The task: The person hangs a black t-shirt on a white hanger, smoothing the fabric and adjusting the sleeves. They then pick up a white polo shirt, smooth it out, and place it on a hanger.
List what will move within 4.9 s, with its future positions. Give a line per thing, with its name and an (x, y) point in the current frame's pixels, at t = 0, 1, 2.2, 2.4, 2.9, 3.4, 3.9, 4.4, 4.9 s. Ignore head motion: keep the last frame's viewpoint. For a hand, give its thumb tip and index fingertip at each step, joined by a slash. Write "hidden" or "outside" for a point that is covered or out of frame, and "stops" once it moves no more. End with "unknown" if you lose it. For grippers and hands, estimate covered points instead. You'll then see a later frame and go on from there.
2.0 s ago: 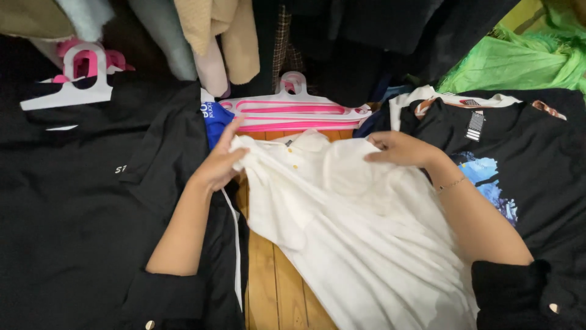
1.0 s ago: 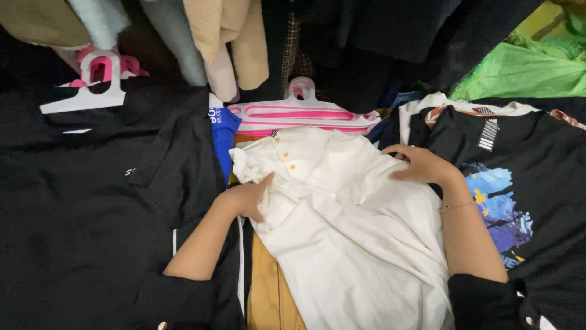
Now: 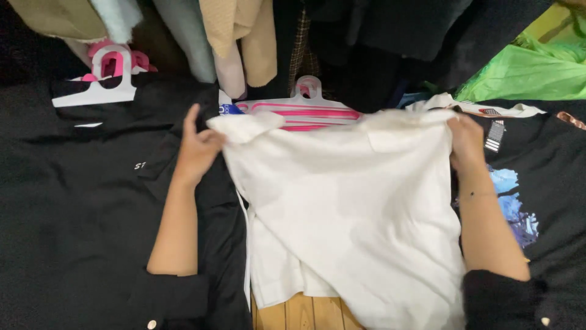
white polo shirt: (353, 206) (354, 213) (357, 237) (355, 237) (348, 235) (346, 230) stops
left hand: (223, 137)/(198, 106) (253, 142)/(254, 124) (291, 185)/(293, 175) (327, 188)/(334, 169) (330, 183)/(324, 165) (326, 180)/(326, 157) stops
right hand: (447, 120)/(444, 117) (447, 144)/(437, 139) (443, 164)/(441, 170) (375, 169)/(373, 158) (343, 177)/(340, 170) (341, 173)/(331, 160) (340, 171)/(332, 166) (334, 164)/(333, 162) (331, 166)/(331, 163)

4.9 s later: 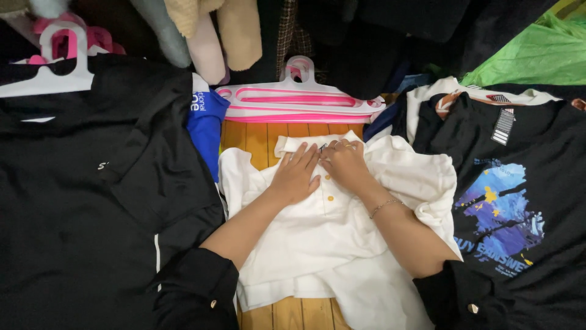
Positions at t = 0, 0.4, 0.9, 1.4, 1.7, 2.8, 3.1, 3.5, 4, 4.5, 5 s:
left hand: (319, 177)/(318, 152) (319, 177)/(318, 153) (318, 175)/(316, 150) (319, 174)/(316, 150) (320, 174)/(318, 150) (320, 174)/(317, 150) (317, 169)/(313, 145) (313, 165)/(309, 143) stops
right hand: (325, 161)/(324, 157) (324, 160)/(325, 155) (336, 178)/(333, 168) (332, 177)/(329, 176) (325, 176)/(329, 171) (329, 176)/(328, 175) (328, 169)/(326, 168) (322, 165)/(326, 163) (332, 168)/(324, 160) (331, 168)/(325, 166) (333, 175)/(333, 177)

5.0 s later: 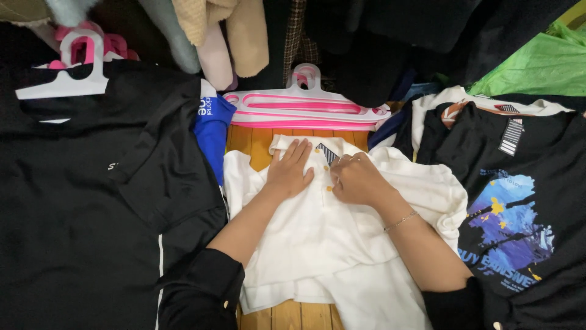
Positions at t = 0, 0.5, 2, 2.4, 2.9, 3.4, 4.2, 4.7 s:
left hand: (312, 169)/(309, 146) (311, 168)/(309, 145) (311, 168)/(309, 145) (310, 168)/(309, 145) (310, 167)/(309, 145) (310, 168)/(309, 146) (303, 150)/(293, 162) (296, 164)/(284, 155)
right hand: (336, 181)/(336, 183) (339, 192)/(333, 192) (330, 188)/(332, 189) (333, 184)/(334, 185) (330, 180)/(326, 176) (331, 181)/(327, 180) (367, 136)/(368, 135) (361, 147)/(367, 118)

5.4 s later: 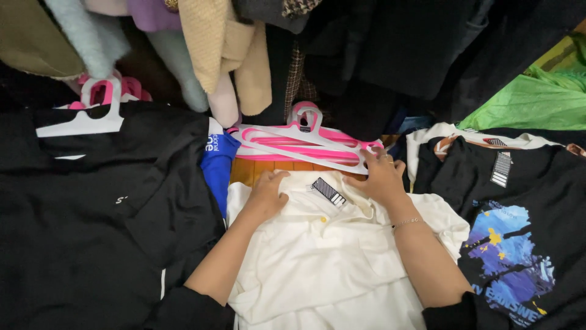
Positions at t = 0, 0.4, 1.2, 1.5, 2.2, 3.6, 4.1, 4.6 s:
white polo shirt: (334, 261) (336, 261) (339, 263) (345, 265) (344, 265) (345, 267) (342, 269) (344, 263)
white plastic hanger: (304, 147) (304, 150) (331, 160) (370, 180) (381, 191) (362, 195) (331, 198) (347, 187)
left hand: (284, 194)/(288, 176) (284, 195)/(286, 185) (281, 194)/(279, 177) (275, 189)/(281, 176) (278, 182)/(283, 166) (285, 182)/(293, 161) (305, 190)/(317, 165) (259, 177)/(248, 161)
right hand: (343, 179)/(361, 152) (339, 185)/(354, 152) (385, 201)/(399, 165) (437, 219)/(440, 180) (452, 230)/(448, 183) (429, 227)/(427, 184) (382, 234)/(385, 189) (396, 222)/(404, 183)

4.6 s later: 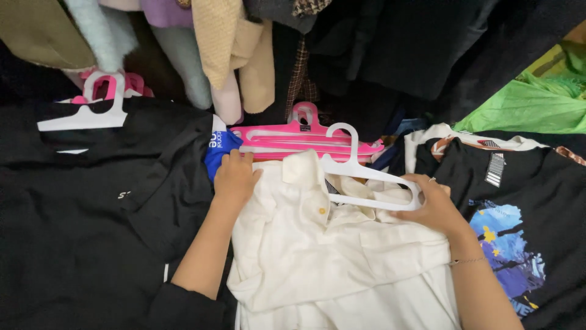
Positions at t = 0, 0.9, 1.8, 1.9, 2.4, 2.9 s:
white polo shirt: (342, 258) (327, 263) stops
white plastic hanger: (348, 183) (348, 184) (348, 183) (349, 184) (338, 192) (333, 189)
left hand: (260, 173)/(249, 157) (104, 189)/(133, 181) (272, 210)/(272, 158) (274, 206)/(274, 160) (294, 214)/(288, 178) (276, 174)/(297, 154)
right hand: (394, 219)/(402, 181) (394, 217)/(399, 182) (394, 219)/(401, 181) (395, 220)/(401, 182) (383, 227)/(388, 187) (373, 224)/(384, 181)

